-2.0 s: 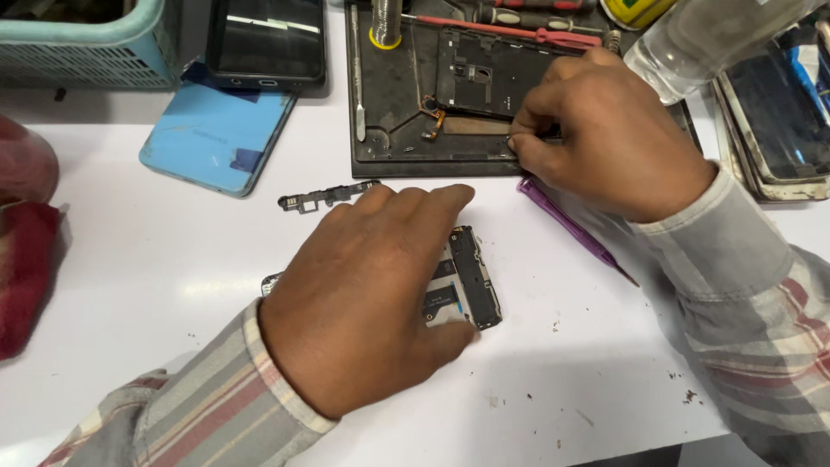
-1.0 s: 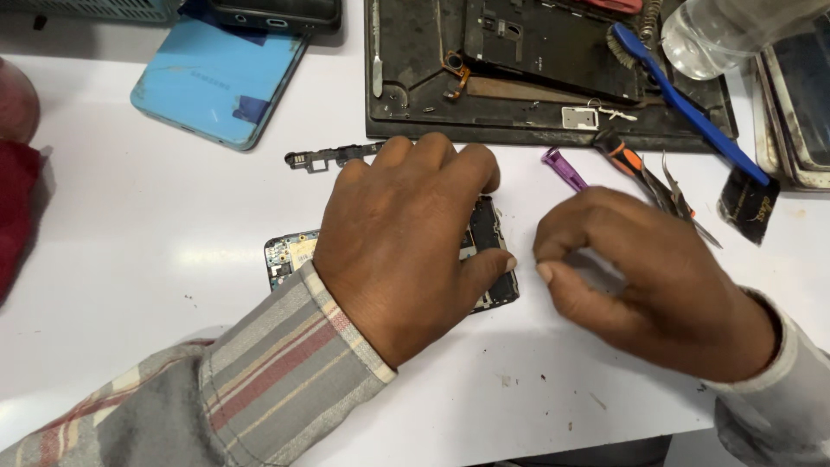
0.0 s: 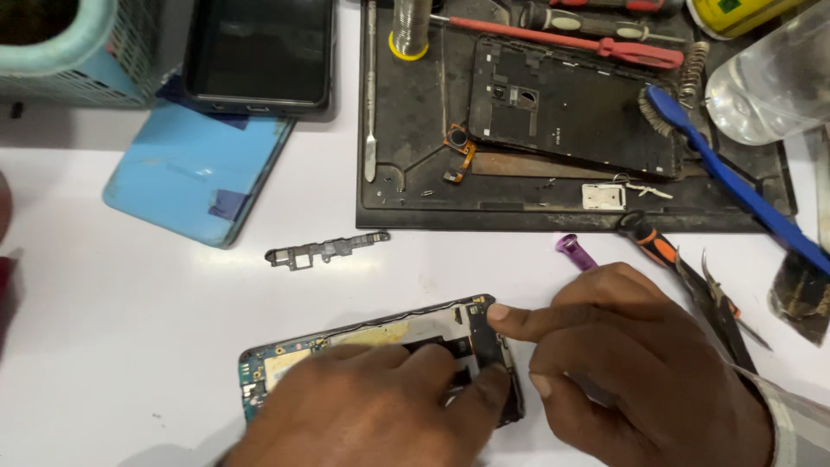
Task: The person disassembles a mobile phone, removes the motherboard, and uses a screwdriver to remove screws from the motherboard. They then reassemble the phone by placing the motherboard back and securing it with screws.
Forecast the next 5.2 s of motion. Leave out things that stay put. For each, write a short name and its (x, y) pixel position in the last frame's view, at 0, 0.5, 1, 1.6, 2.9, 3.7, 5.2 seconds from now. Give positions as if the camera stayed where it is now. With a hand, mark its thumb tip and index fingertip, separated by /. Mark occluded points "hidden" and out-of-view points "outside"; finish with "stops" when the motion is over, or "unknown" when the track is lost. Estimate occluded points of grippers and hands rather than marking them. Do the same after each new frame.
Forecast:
purple precision screwdriver: (578, 256) (578, 256) (578, 256) (578, 256) (640, 301) (622, 295) (568, 269)
opened phone with exposed motherboard: (383, 379) (409, 368) (417, 359) (405, 359) (390, 352) (391, 351) (385, 345)
left hand: (481, 419)/(496, 369) (488, 398)/(489, 363) (518, 385)/(484, 394) (483, 407)/(497, 345) (445, 451)/(483, 335) (455, 442)/(499, 336) (527, 313)/(516, 287)
right hand: (542, 377)/(546, 358) (562, 335)/(541, 314) (570, 325)/(536, 312) (590, 282)/(572, 260) (605, 320)/(619, 281) (534, 302)/(583, 309) (565, 308)/(569, 240)

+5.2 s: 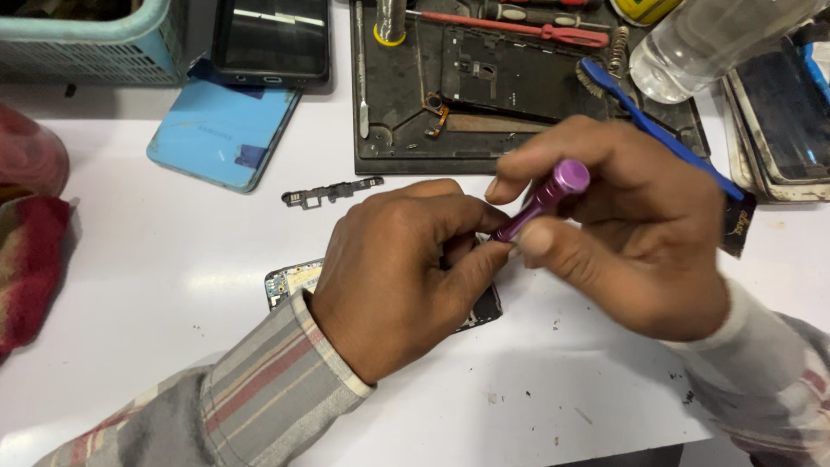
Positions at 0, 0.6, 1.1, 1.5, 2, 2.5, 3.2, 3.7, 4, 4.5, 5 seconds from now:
purple precision screwdriver: (534, 210) (535, 211) (535, 211) (534, 195) (648, 89) (603, 109) (607, 107) (614, 105) (625, 106) (553, 133) (537, 132)
left hand: (505, 257)/(494, 238) (500, 258)/(494, 242) (507, 257)/(502, 233) (485, 293)/(455, 203) (483, 300)/(440, 260) (477, 305)/(438, 262) (476, 305)/(438, 259) (474, 308)/(438, 260) (475, 307)/(437, 261) (483, 298)/(441, 261) (477, 295)/(440, 248)
right hand: (533, 239)/(532, 182) (539, 223)/(538, 190) (526, 224)/(523, 192) (521, 205)/(516, 182) (657, 78)/(662, 78) (600, 100)/(604, 93) (609, 93)/(615, 99) (615, 92)/(618, 93) (623, 85)/(630, 99) (525, 149)/(526, 129) (528, 140)/(533, 121)

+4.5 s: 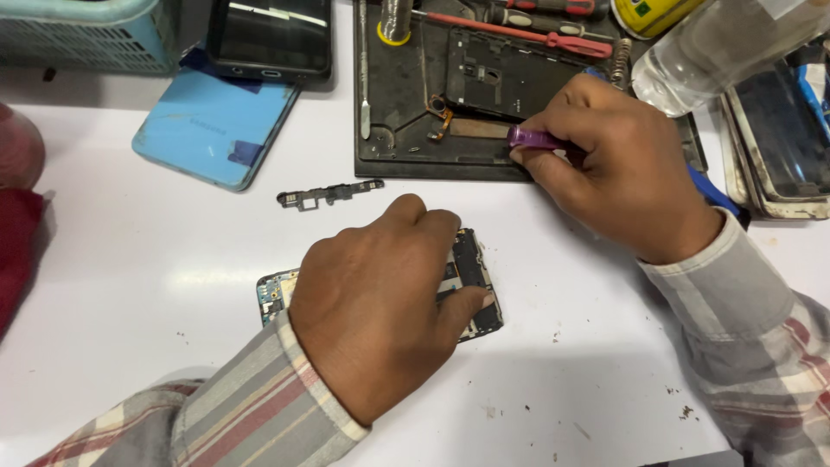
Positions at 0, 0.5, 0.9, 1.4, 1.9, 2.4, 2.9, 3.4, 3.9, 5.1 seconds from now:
purple precision screwdriver: (551, 141) (535, 140) (578, 266) (564, 322) (630, 289) (670, 288) (653, 299) (632, 306) (635, 309) (645, 307)
opened phone with exposed motherboard: (381, 302) (376, 301) (388, 295) (399, 286) (395, 286) (382, 285) (373, 290) stops
left hand: (477, 306)/(435, 267) (471, 303)/(435, 254) (487, 299)/(445, 255) (486, 287)/(451, 250) (485, 280)/(447, 244) (476, 277)/(428, 241) (471, 282)/(430, 245) stops
right hand: (523, 156)/(524, 136) (526, 147)/(531, 128) (574, 276)/(568, 253) (548, 326)/(553, 311) (572, 271)/(577, 263) (707, 289)/(626, 276) (652, 298)/(591, 286) (616, 313)/(574, 295) (625, 317)/(581, 290) (630, 312)/(583, 290)

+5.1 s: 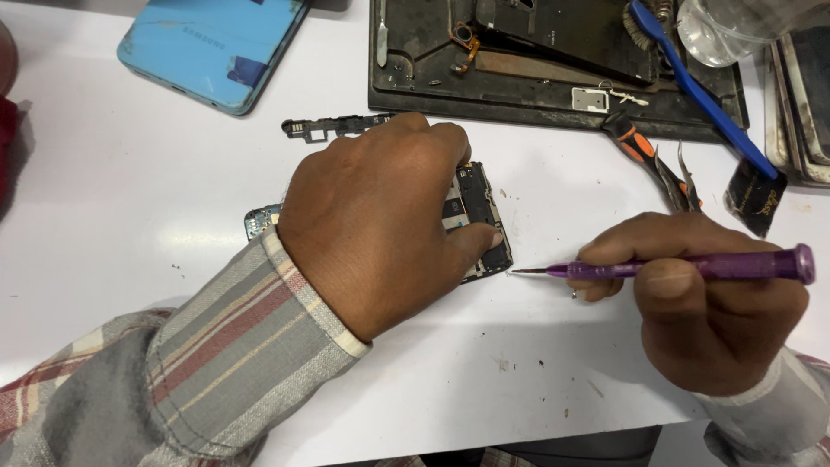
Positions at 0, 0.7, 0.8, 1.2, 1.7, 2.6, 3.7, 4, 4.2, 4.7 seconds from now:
purple precision screwdriver: (668, 269) (657, 275) (666, 276) (663, 274) (679, 278) (571, 260) (578, 232) (576, 234) (572, 244) (598, 230)
opened phone with exposed motherboard: (379, 241) (380, 242) (380, 242) (380, 241) (379, 241) (384, 230) (414, 220) stops
left hand: (478, 245)/(434, 202) (476, 245)/(435, 201) (479, 243)/(437, 198) (480, 244)/(438, 199) (481, 244)/(438, 199) (475, 221)/(429, 182) (492, 192)/(463, 174) (493, 197)/(464, 180) stops
right hand: (654, 271)/(601, 251) (639, 277)/(595, 258) (653, 278)/(605, 249) (645, 272)/(598, 252) (667, 281)/(613, 250) (550, 276)/(535, 258) (564, 243)/(565, 224) (565, 241)/(567, 220) (570, 239)/(558, 216) (589, 232)/(579, 215)

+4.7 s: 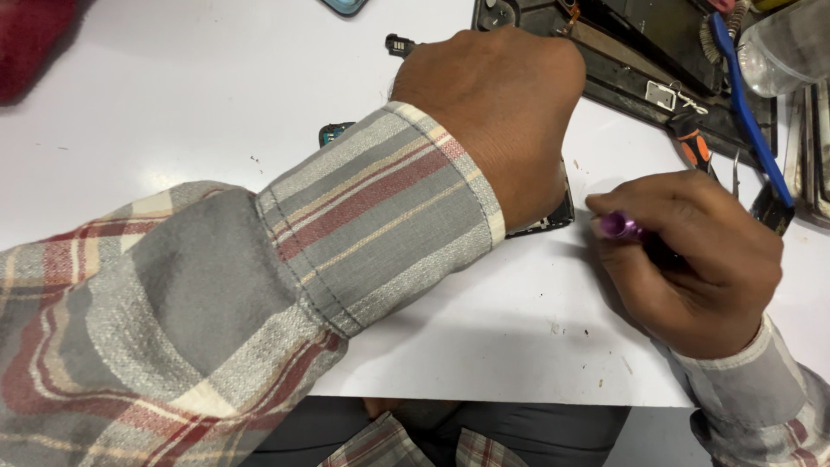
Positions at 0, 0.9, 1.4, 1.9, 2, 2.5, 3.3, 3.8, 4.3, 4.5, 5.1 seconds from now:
purple precision screwdriver: (622, 227) (718, 244) (711, 246) (704, 230) (696, 214) (670, 213) (675, 203) (659, 190) (653, 188) (659, 192) (663, 187)
opened phone with exposed motherboard: (447, 184) (410, 191) (410, 190) (410, 189) (417, 189) (427, 185) (430, 187) (432, 184) (424, 183) (410, 184) (428, 177)
left hand: (531, 182)/(505, 161) (508, 206)/(477, 140) (509, 206)/(479, 139) (510, 208)/(487, 137) (536, 217)/(540, 148) (589, 248)/(583, 204) (581, 244)/(578, 219) (589, 244)/(588, 213) (551, 235)/(569, 196) (524, 219)/(522, 176) (572, 235)/(558, 213)
right hand: (612, 228)/(609, 210) (699, 248)/(655, 213) (676, 251)/(641, 216) (609, 233)/(616, 208) (597, 226)/(617, 206) (565, 219)/(616, 241) (599, 225)/(638, 199) (625, 205)/(653, 183) (637, 201)/(622, 180) (618, 201)/(635, 185) (650, 207)/(660, 162)

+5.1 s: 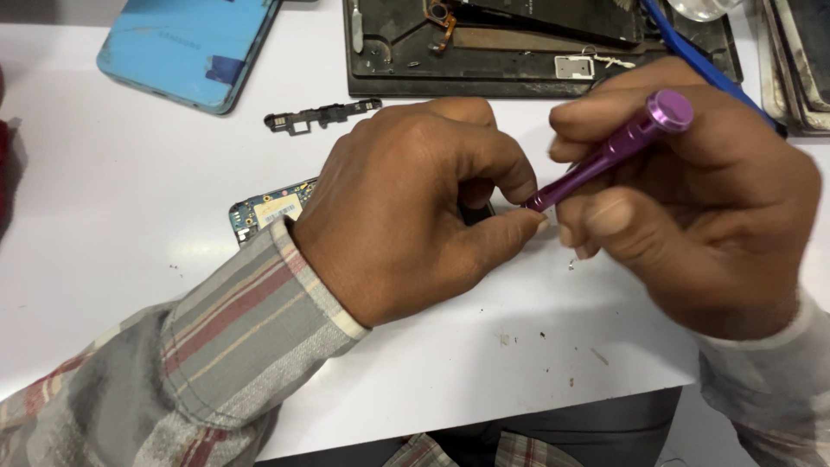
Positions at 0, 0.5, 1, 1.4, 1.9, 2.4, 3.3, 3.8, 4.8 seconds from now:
purple precision screwdriver: (597, 163) (606, 181) (611, 162) (609, 171) (593, 175) (587, 163) (598, 182) (617, 183) outside
opened phone with exposed motherboard: (373, 215) (372, 217) (369, 219) (374, 215) (377, 188) (381, 184) (380, 186) (382, 188) (378, 203)
left hand: (528, 231)/(510, 212) (472, 211)/(430, 150) (473, 214)/(440, 147) (475, 207)/(444, 142) (487, 233)/(486, 207) (500, 240)/(488, 231) (444, 204)/(467, 140) (447, 210)/(465, 148) (439, 177)/(456, 93)
right hand: (577, 193)/(583, 140) (571, 196)/(593, 168) (564, 171)/(607, 145) (560, 197)/(570, 168) (526, 202)/(578, 167) (588, 174)/(571, 127) (550, 182)/(601, 165) (553, 192)/(580, 180) (647, 3)/(615, 46)

